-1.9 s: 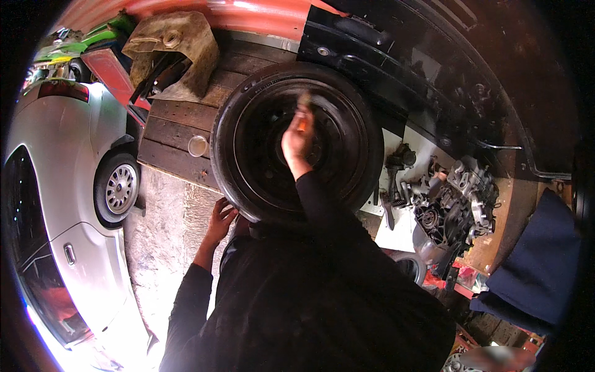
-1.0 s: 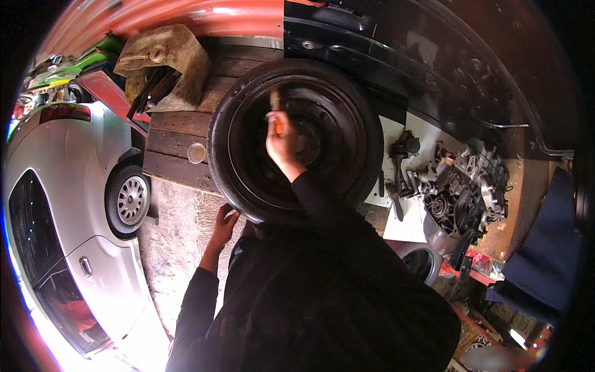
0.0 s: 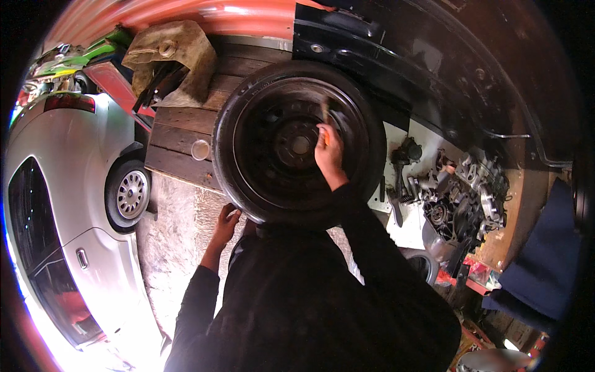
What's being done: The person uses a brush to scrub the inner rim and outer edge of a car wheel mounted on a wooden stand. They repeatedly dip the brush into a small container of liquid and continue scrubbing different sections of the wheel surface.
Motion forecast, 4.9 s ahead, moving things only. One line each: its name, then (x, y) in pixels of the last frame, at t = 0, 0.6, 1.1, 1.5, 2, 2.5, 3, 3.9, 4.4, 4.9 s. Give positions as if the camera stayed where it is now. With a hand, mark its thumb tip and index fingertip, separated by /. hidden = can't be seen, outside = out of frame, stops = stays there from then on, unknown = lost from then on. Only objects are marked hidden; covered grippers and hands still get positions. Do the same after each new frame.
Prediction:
paintbrush with orange handle: (326, 121) (278, 123) (291, 113) (327, 128) (294, 126) (303, 114) (297, 113) (307, 112) (308, 128) (329, 116)
right hand: (322, 129)/(321, 124) (282, 133)/(279, 132) (287, 121)/(285, 118) (319, 134)/(318, 130) (294, 130)/(293, 129) (306, 115)/(301, 114) (305, 113)/(301, 113) (314, 125)/(309, 112) (312, 141)/(313, 142) (325, 127)/(330, 122)

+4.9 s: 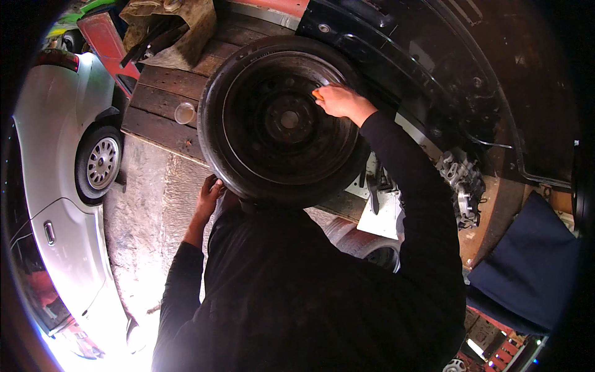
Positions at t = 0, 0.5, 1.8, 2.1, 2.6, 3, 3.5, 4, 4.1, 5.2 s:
paintbrush with orange handle: (319, 95) (317, 93) (313, 116) (315, 128) (312, 100) (320, 111) (302, 147) (306, 139) (319, 137) (285, 141)
left hand: (218, 181)/(216, 174) (219, 181)/(217, 175) (220, 182)/(219, 176) (221, 182)/(220, 176) (222, 181)/(220, 175) (222, 181)/(220, 175) (221, 182)/(220, 176) (220, 182)/(219, 176) (220, 182)/(219, 176) (223, 183)/(202, 149)
right hand: (314, 104)/(318, 101) (313, 102)/(318, 98) (303, 116)/(307, 112) (306, 125)/(308, 119) (311, 114)/(315, 108) (314, 119)/(318, 111) (294, 142)/(301, 137) (298, 124)/(305, 129) (308, 121)/(317, 123) (283, 129)/(288, 133)

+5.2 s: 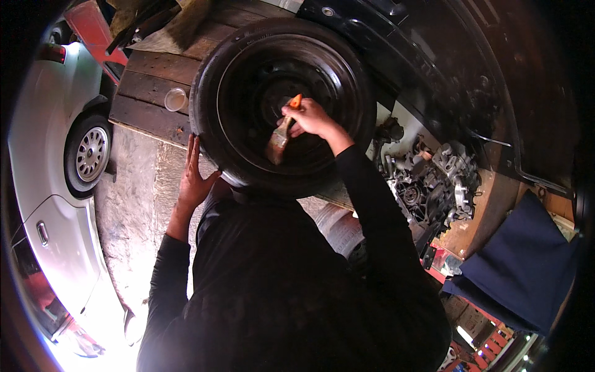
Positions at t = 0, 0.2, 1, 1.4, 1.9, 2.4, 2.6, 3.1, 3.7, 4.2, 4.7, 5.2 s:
paintbrush with orange handle: (284, 127) (326, 117) (281, 126) (325, 101) (321, 135) (361, 101) (345, 105) (321, 102) (320, 80) (319, 84) (261, 83) (254, 76)
right hand: (283, 115)/(287, 120) (315, 109)/(323, 110) (275, 126)/(281, 121) (316, 103)/(322, 103) (327, 117)/(329, 121) (350, 99)/(354, 100) (341, 102)/(345, 100) (325, 106)/(320, 104) (311, 94)/(311, 91) (313, 91)/(313, 89) (264, 97)/(255, 92) (250, 82)/(251, 74)

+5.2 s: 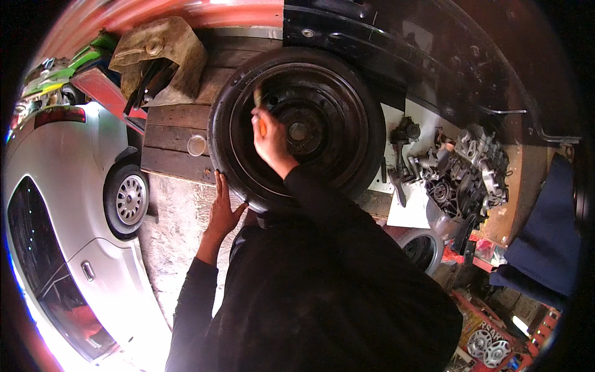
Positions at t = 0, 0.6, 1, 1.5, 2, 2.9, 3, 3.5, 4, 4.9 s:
paintbrush with orange handle: (259, 112) (249, 139) (254, 136) (358, 101) (246, 103) (332, 94) (342, 113) (324, 163) (269, 183) (270, 199)
right hand: (257, 118)/(256, 111) (248, 150)/(244, 135) (260, 138)/(254, 133) (363, 100)/(361, 98) (243, 113)/(238, 106) (332, 109)/(326, 104) (347, 118)/(344, 115) (319, 167)/(321, 165) (261, 185)/(263, 183) (271, 207)/(267, 201)

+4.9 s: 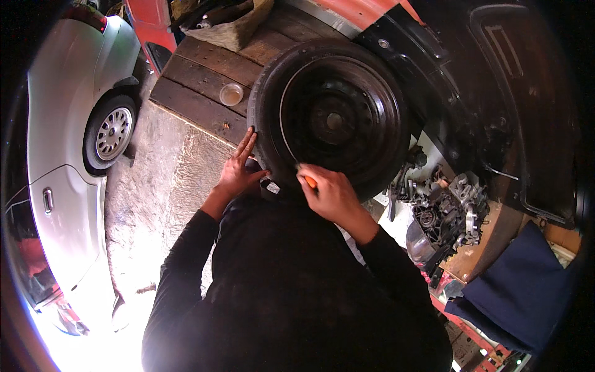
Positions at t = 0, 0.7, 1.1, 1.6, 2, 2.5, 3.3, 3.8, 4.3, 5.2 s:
paintbrush with orange handle: (305, 175) (331, 200) (305, 187) (306, 183) (274, 146) (280, 140) (294, 49) (377, 53) (412, 99) (403, 170)
left hand: (268, 175)/(256, 133) (262, 167)/(257, 134) (257, 164)/(254, 133) (257, 163)/(254, 133) (258, 164)/(255, 133) (260, 165)/(257, 134) (260, 165)/(257, 135) (259, 166)/(255, 135) (255, 169)/(251, 134) (239, 163)/(239, 130)
right hand: (304, 184)/(301, 176) (330, 218)/(324, 210) (309, 209)/(303, 200) (306, 193)/(303, 187) (270, 158)/(268, 147) (279, 147)/(279, 139) (289, 49)/(300, 41) (374, 45)/(380, 54) (411, 90)/(414, 99) (402, 164)/(400, 169)

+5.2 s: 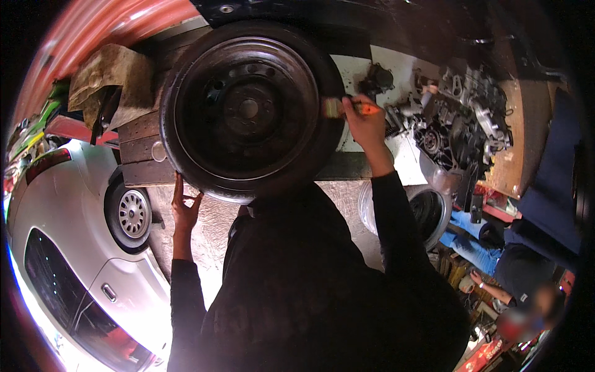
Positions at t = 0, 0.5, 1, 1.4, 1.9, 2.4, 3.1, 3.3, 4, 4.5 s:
paintbrush with orange handle: (350, 108) (333, 146) (332, 160) (297, 179) (302, 174) (269, 194) (258, 200) (330, 171) (190, 171) (189, 170)
left hand: (201, 196)/(180, 173) (200, 194)/(180, 171) (200, 195)/(181, 172) (200, 193)/(181, 172) (198, 191)/(179, 171) (200, 190)/(180, 169) (201, 192)/(181, 170) (204, 192)/(183, 171) (204, 190)/(191, 172) (181, 159)/(159, 139)
right hand: (343, 102)/(347, 109) (328, 141)/(334, 142) (324, 161)/(328, 156) (291, 178)/(295, 171) (295, 174)/(300, 170) (262, 201)/(268, 194) (251, 208)/(257, 200) (321, 168)/(325, 163) (190, 186)/(186, 175) (191, 178)/(182, 158)

